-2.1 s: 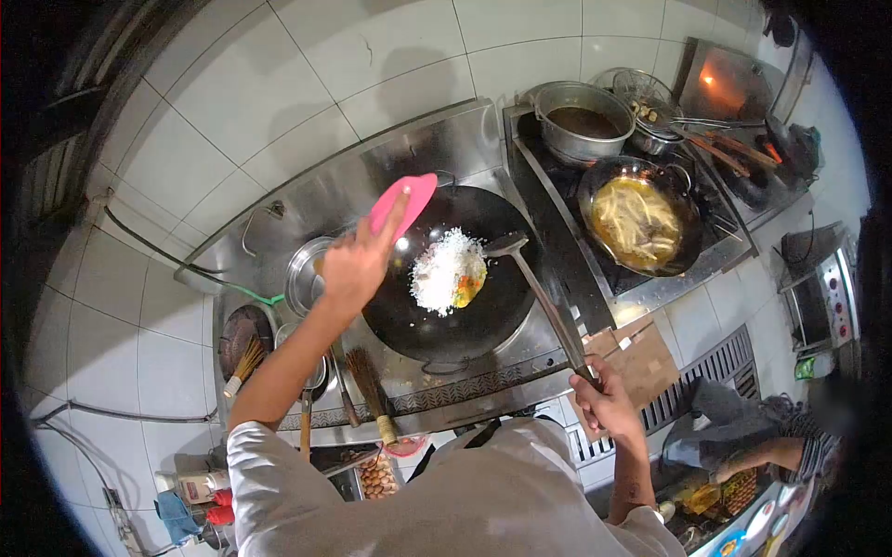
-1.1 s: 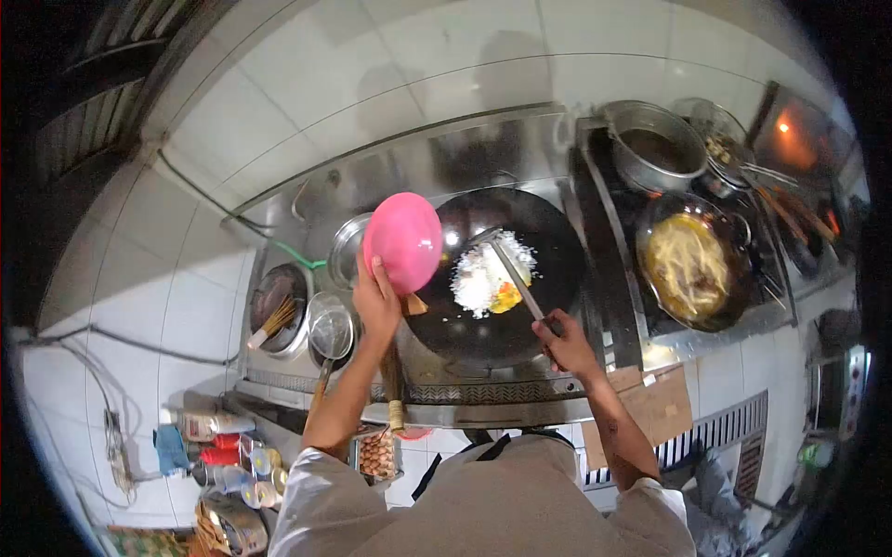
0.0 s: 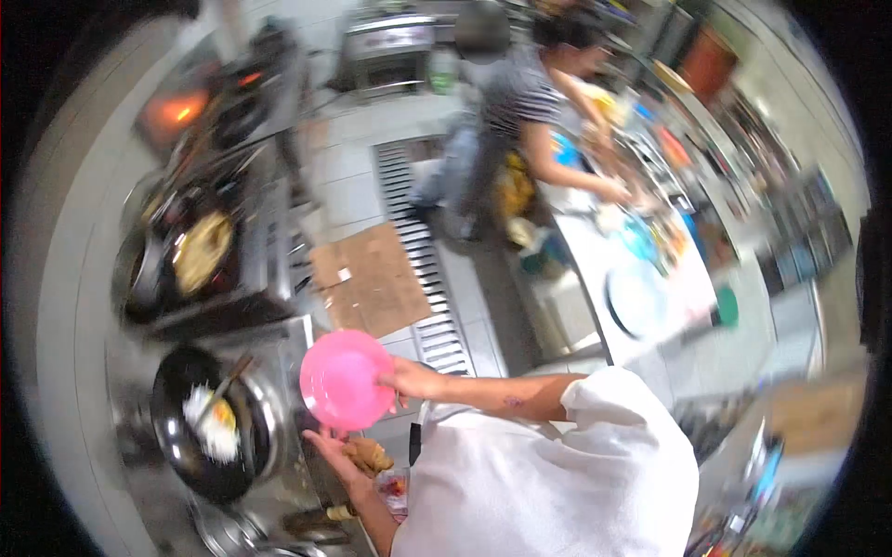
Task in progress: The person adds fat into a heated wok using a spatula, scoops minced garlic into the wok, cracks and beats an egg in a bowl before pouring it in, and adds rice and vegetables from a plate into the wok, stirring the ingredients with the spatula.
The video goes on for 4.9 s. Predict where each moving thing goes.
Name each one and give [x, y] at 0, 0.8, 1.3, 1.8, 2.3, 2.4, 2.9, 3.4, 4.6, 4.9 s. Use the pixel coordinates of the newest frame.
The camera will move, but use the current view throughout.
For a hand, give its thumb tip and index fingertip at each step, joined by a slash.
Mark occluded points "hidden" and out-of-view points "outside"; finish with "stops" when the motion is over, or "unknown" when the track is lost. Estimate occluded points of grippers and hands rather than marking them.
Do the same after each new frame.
pink plastic bowl: [347, 379] [694, 281] [682, 269] hidden hidden hidden hidden hidden hidden hidden
brown cloth: [367, 455] hidden hidden [476, 506] [484, 488] [492, 477] [462, 491] hidden hidden [409, 519]
left hand: [305, 425]/[327, 404] [424, 440]/[435, 450] [445, 477]/[448, 484] [450, 505]/[456, 498] [455, 500]/[466, 487] [469, 485]/[476, 475] [433, 493]/[445, 487] [447, 496]/[453, 495] [452, 495]/[459, 488] [384, 533]/[387, 519]
right hand: [373, 376]/[366, 378] [690, 298]/[682, 300] [478, 310]/[476, 308] [370, 373]/[364, 360] [343, 390]/[344, 382] [344, 389]/[345, 383] [352, 384]/[340, 378] [352, 387]/[358, 370] [347, 390]/[355, 376] [358, 370]/[358, 355]

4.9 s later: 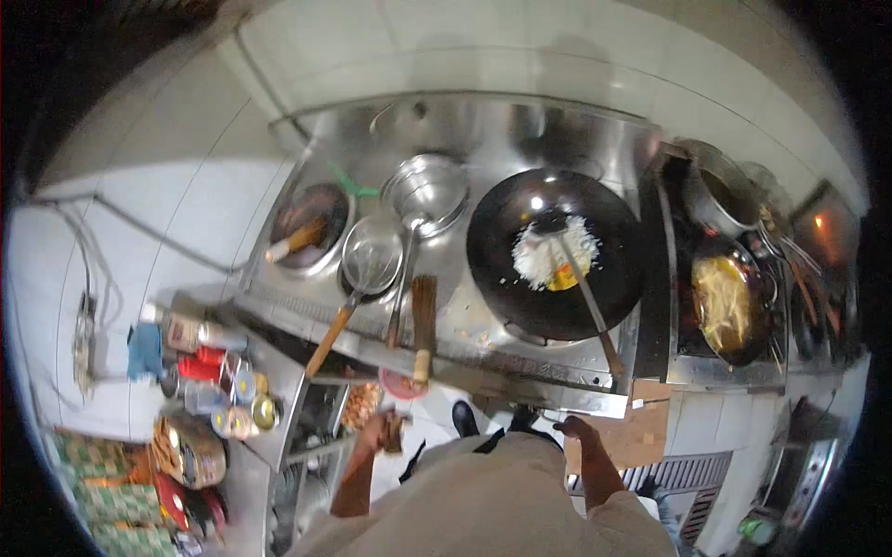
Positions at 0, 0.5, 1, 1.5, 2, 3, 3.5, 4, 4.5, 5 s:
brown cloth: [392, 433] [432, 376] [442, 385] [450, 398] [494, 357] [514, 348] [518, 349] [518, 344] [520, 349] [524, 355]
left hand: [386, 402]/[400, 410] [401, 345]/[427, 352] [418, 376]/[438, 366] [427, 361]/[459, 365] [458, 366]/[467, 354] [506, 324]/[508, 330] [512, 321]/[518, 327] [525, 315]/[523, 324] [523, 318]/[527, 329] [519, 323]/[519, 333]
right hand: [550, 423]/[563, 425] [501, 402]/[502, 384] [461, 370]/[467, 349] [457, 394]/[459, 374] [541, 326]/[549, 321] [544, 416]/[551, 405] [545, 418]/[557, 408] [547, 418]/[565, 419] [546, 420]/[573, 407] [577, 415]/[576, 434]

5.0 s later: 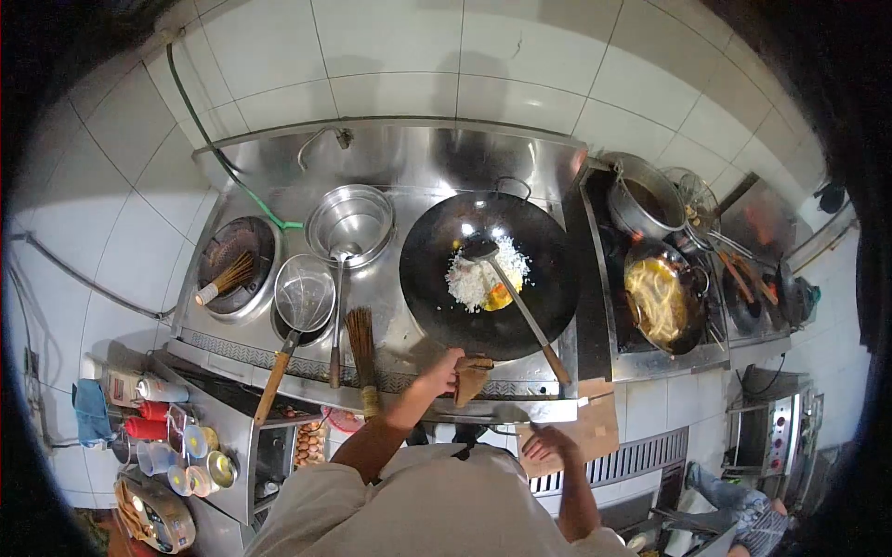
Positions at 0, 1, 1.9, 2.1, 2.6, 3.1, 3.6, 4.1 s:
metal spatula with wooden handle: [521, 305] [508, 305] [512, 309] [522, 312] [539, 336] [545, 313] [542, 333] [541, 337]
right hand: [532, 425]/[534, 442] [540, 338]/[542, 320] [538, 333]/[535, 319] [544, 346]/[541, 326] [566, 358]/[560, 340] [577, 340]/[574, 324] [576, 352]/[568, 337] [576, 353]/[567, 337]

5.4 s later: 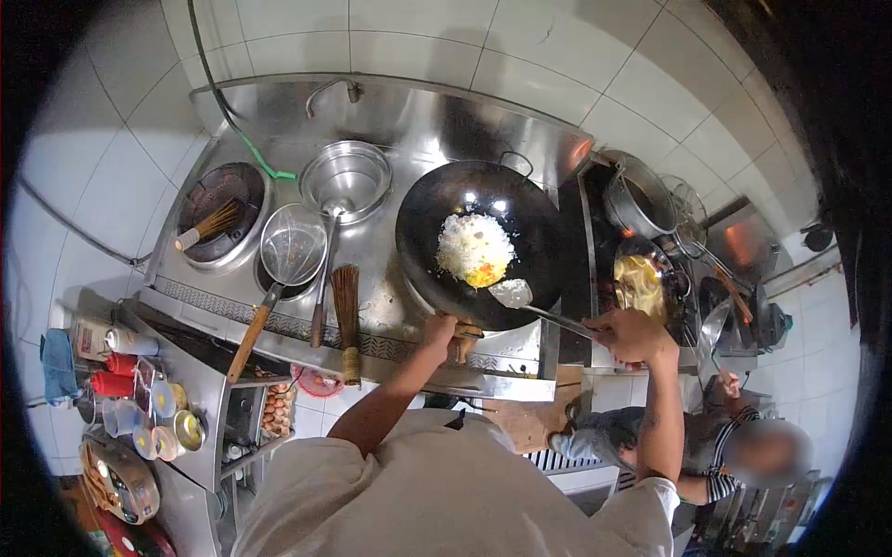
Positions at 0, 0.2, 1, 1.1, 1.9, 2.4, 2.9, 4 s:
metal spatula with wooden handle: [556, 319] [553, 318] [542, 317] [542, 317] [553, 306] [546, 276] [548, 303] [542, 312]
right hand: [600, 334]/[589, 319] [597, 322]/[586, 314] [582, 322]/[572, 316] [580, 322]/[571, 315] [590, 316]/[584, 305] [596, 293]/[587, 282] [588, 314]/[582, 305] [576, 315]/[571, 310]

